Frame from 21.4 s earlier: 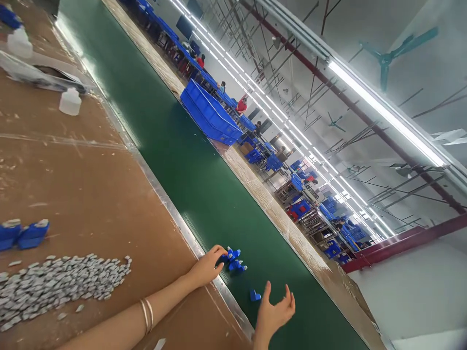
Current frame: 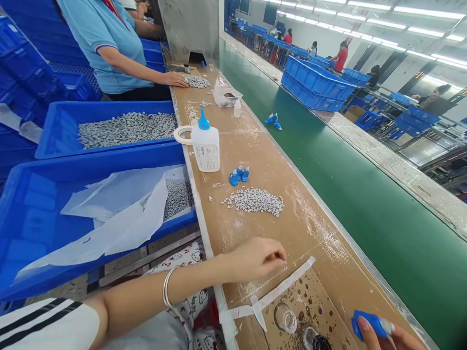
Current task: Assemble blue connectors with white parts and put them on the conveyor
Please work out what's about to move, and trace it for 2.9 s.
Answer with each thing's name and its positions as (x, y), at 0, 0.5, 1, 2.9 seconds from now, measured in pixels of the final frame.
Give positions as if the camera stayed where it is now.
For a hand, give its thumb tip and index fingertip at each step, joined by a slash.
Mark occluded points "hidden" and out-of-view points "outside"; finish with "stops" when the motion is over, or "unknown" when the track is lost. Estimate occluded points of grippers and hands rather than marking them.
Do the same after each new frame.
blue connector with white tip: (362, 316) outside outside outside
left hand: (280, 263)/(283, 265) (282, 305)/(284, 313) (280, 308)/(279, 315) (335, 346)/outside

